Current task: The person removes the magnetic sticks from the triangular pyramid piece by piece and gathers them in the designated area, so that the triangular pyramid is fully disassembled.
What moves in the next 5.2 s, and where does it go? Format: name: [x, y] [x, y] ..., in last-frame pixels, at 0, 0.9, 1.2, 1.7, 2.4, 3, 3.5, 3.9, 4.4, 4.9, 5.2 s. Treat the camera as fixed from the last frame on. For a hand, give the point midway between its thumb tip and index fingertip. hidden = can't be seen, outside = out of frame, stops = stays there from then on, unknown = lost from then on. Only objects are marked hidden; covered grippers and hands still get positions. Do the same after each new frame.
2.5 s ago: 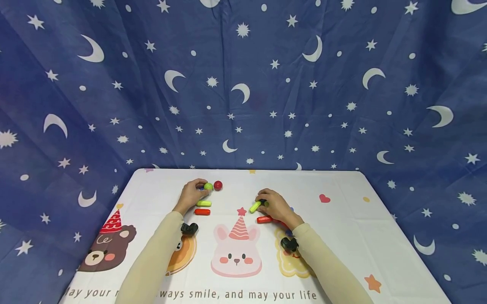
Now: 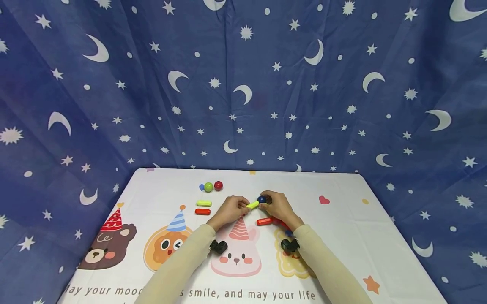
yellow-green magnetic stick: [253, 205] [246, 206] [246, 206] [245, 206] [243, 207] [234, 210] [221, 214] [211, 216] [202, 217] stops
left hand: [249, 207] [248, 207] [248, 207] [247, 207] [246, 208] [236, 213] [224, 215] [213, 217] [204, 217] stops

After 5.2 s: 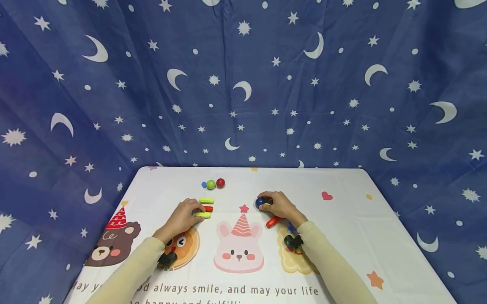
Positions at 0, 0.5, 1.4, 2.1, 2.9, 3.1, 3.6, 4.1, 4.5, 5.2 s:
blue magnetic ball: [259, 202] [260, 201] [260, 202] [259, 205] [257, 206] [257, 206] [257, 207] [255, 206] [252, 203] [237, 188]
left hand: [204, 216] [204, 211] [220, 210] [241, 207] [254, 204] [256, 205] [257, 206] [255, 205] [253, 203] [238, 189]

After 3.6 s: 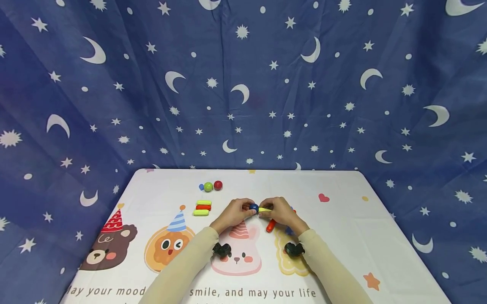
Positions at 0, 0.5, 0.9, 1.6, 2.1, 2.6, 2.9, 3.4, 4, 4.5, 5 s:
blue magnetic ball: [254, 209] [253, 208] [250, 205] [235, 190] [215, 183] [200, 182] [196, 184] [198, 187] stops
left hand: [255, 208] [253, 207] [251, 205] [235, 191] [216, 183] [201, 181] [196, 183] [198, 186] [199, 189] [202, 184] [234, 198]

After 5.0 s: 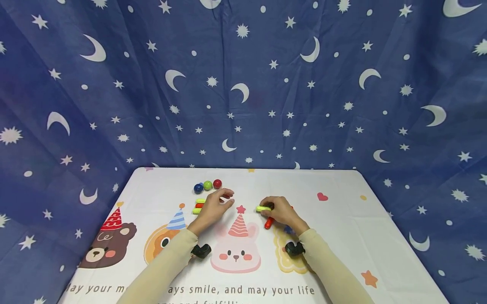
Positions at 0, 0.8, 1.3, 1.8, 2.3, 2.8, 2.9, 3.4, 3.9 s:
yellow-green magnetic stick: [263, 209] [261, 208] [257, 209] [252, 209] [250, 209] [248, 210] [247, 211] [235, 212] [220, 214]
red magnetic stick: [269, 223] [265, 223] [263, 223] [258, 223] stops
left hand: [233, 197] [254, 206] [252, 208] [252, 210] [252, 211] [251, 212] [249, 212] [238, 213] [223, 214]

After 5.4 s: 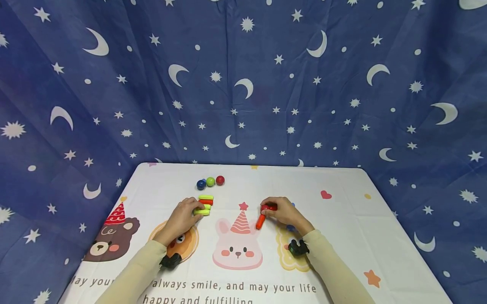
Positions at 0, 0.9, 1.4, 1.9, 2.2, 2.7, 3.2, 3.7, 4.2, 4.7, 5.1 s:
red magnetic stick: [260, 221] [257, 220] [255, 217] [254, 212] [254, 210] [253, 209] [251, 209] [247, 210] [241, 210] [227, 213] [215, 216]
left hand: [203, 212] [217, 209] [237, 210] [249, 209] [253, 210] [253, 211] [252, 209] [248, 211] [242, 211] [228, 215] [216, 218]

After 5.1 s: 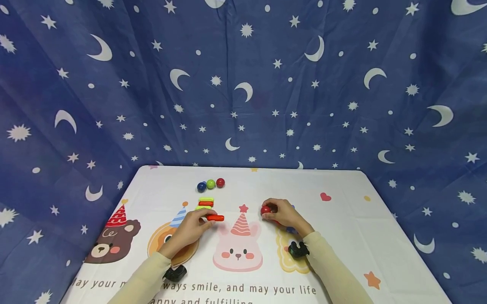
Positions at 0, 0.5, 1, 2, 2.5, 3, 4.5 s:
red magnetic stick: [215, 218] [207, 220] [200, 220] [201, 219] [201, 219] hidden [201, 219]
left hand: [216, 219] [207, 221] [200, 221] [199, 219] [201, 218] [221, 214] [262, 209]

